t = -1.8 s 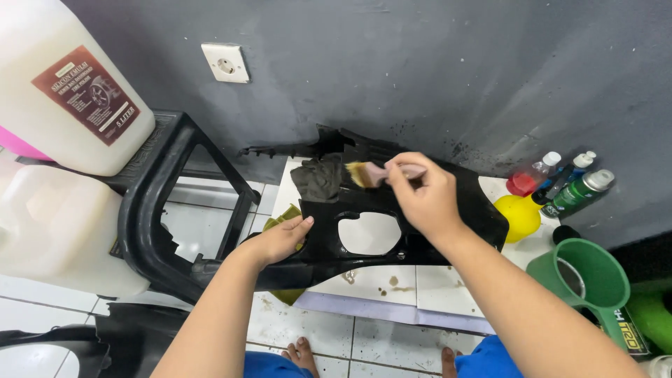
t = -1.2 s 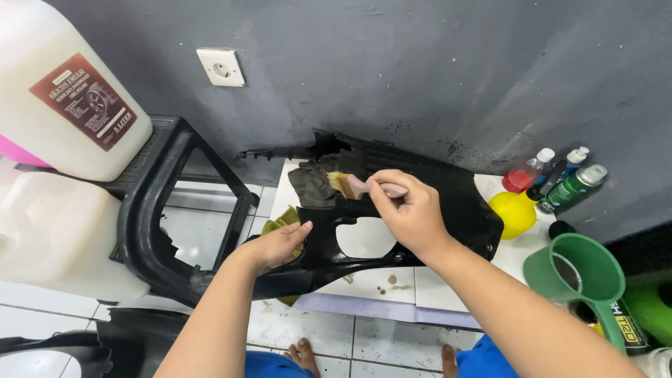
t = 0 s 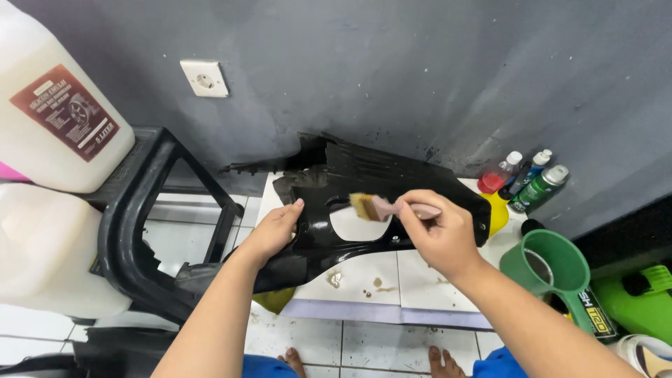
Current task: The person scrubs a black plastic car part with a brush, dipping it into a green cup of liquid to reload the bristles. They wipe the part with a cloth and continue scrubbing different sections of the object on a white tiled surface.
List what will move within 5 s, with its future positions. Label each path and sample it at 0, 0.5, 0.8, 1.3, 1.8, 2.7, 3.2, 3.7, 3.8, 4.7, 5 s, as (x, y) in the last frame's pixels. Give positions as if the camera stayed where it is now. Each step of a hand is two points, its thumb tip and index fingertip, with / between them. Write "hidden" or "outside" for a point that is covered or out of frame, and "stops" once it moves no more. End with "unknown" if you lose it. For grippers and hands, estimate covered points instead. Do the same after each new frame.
black plastic body panel: (373, 189) (383, 176) (381, 174) (376, 184) (375, 186) (370, 219) (365, 224) (369, 228) (367, 233) (371, 223) (368, 227)
pink-handled paintbrush: (385, 208) (449, 186) (382, 227) (348, 243) (318, 270) (401, 194) (392, 201) (379, 208) (386, 210) (425, 207) (450, 207)
left hand: (301, 203)/(307, 220) (314, 188)/(288, 205) (310, 189)/(287, 206) (308, 200)/(301, 219) (300, 206)/(306, 214) (296, 246)/(294, 249) (292, 266)/(282, 269) (290, 278)/(286, 274) (288, 279)/(284, 275) (312, 191)/(306, 211) (313, 190)/(309, 213)
right hand: (402, 203)/(398, 204) (475, 175)/(472, 180) (388, 233)/(382, 223) (367, 242)/(363, 242) (326, 299)/(318, 297) (419, 176)/(418, 176) (403, 185)/(402, 182) (389, 198)/(387, 197) (399, 197)/(396, 195) (440, 193)/(436, 191) (453, 200)/(449, 199)

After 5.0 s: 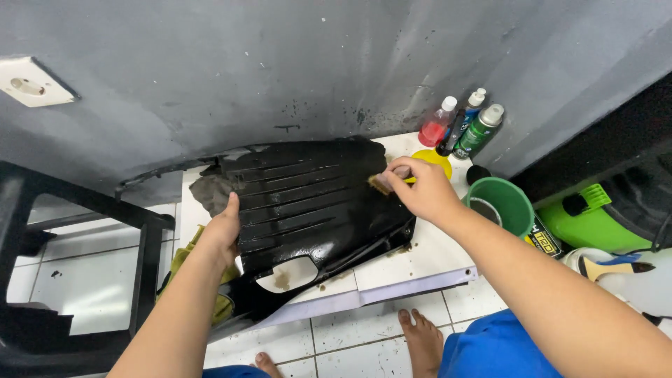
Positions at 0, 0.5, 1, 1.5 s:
black plastic body panel: (310, 215) (308, 211) (294, 213) (282, 233)
pink-handled paintbrush: (388, 180) (482, 172) (495, 208) (496, 212)
left hand: (233, 191)/(240, 215) (233, 185)/(237, 202) (212, 175)/(214, 213) (201, 182)/(202, 213)
right hand: (390, 172)/(386, 172) (499, 151)/(497, 149) (497, 193)/(497, 197) (495, 195)/(494, 199)

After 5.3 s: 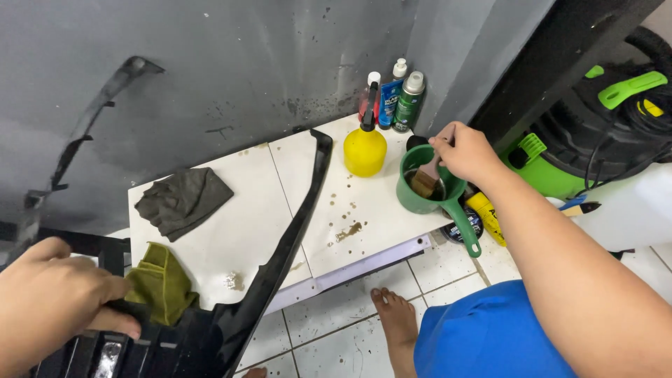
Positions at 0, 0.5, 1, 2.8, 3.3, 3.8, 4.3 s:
black plastic body panel: (158, 347) (174, 352) (172, 331) (205, 267) (205, 254) (205, 242) (207, 243)
pink-handled paintbrush: (432, 170) (430, 164) (435, 172) (445, 183) (443, 179) (437, 180) (446, 185)
left hand: (63, 349)/(22, 312) (184, 350)/(160, 305) (216, 318)/(198, 277) (191, 290)/(145, 319) unknown
right hand: (431, 138)/(437, 146) (437, 133)/(441, 137) (433, 141)/(439, 147) (444, 159)/(449, 163) (450, 156)/(449, 155) (443, 157)/(443, 158) (449, 164)/(448, 165)

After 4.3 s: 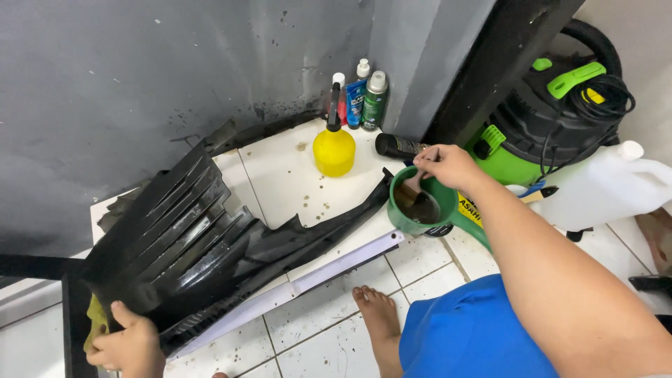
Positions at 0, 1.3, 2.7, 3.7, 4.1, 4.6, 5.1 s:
pink-handled paintbrush: (415, 183) (406, 150) (362, 162) (352, 159) (348, 158) (355, 171) (361, 173)
green plastic cup with handle: (422, 200) (393, 166) (354, 185) stops
left hand: (116, 304)/(101, 332) (388, 186)/(369, 176) (315, 327)/(320, 297) (125, 296)/(95, 281) (131, 309)/(120, 324) (234, 304)/(263, 307) (362, 265)/(372, 243)
right hand: (415, 162)/(415, 163) (414, 131)/(412, 128) (356, 151)/(362, 153) (351, 149)/(360, 153) (346, 135)/(357, 142) (352, 148)/(359, 153) (352, 159)/(358, 162)

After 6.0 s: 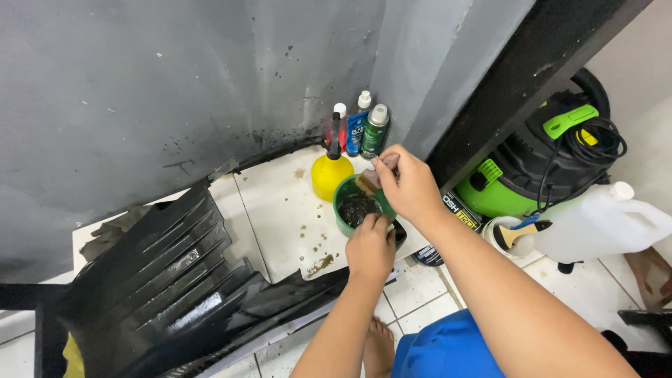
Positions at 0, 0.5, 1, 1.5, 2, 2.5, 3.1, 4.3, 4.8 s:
black plastic body panel: (168, 294) (173, 302) (164, 321) (153, 292) (143, 283) (147, 273) (151, 270) (133, 281) (125, 278)
pink-handled paintbrush: (375, 176) (376, 185) (363, 189) (376, 160) (371, 178) (367, 179) (376, 152) (146, 272) (189, 219)
green plastic cup with handle: (362, 206) (353, 217) stops
left hand: (392, 235)/(388, 225) (221, 349)/(250, 336) (199, 356)/(220, 333) (162, 340)/(183, 316) (160, 321)/(182, 311) (164, 311)/(192, 301) (173, 307)/(199, 294) (177, 293)/(215, 287) (178, 295)/(217, 281)
right hand: (377, 163)/(380, 165) (376, 164)/(386, 174) (367, 164)/(373, 170) (380, 140)/(385, 147) (368, 152)/(376, 158) (363, 151)/(372, 159) (409, 118)/(409, 131) (139, 278)/(141, 275) (188, 208)/(203, 210)

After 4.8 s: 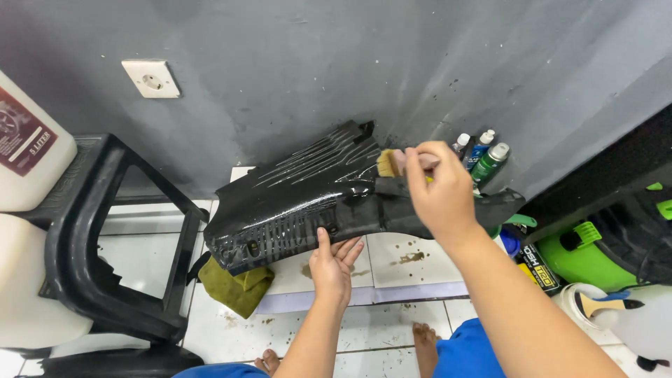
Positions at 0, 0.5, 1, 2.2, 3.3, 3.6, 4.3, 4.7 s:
pink-handled paintbrush: (400, 162) (396, 181) (334, 210) (417, 171) (391, 177) (402, 190) (419, 192) (435, 190)
left hand: (321, 230)/(345, 233) (320, 232)/(341, 237) (321, 228)/(340, 238) (320, 236)/(343, 239) (317, 236)/(334, 249) (316, 234)/(335, 247) stops
right hand: (405, 154)/(411, 158) (410, 171)/(413, 172) (341, 215)/(343, 214) (415, 177)/(417, 177) (412, 178)/(410, 178) (411, 204)/(407, 199) (436, 182)/(435, 190) (447, 182)/(444, 189)

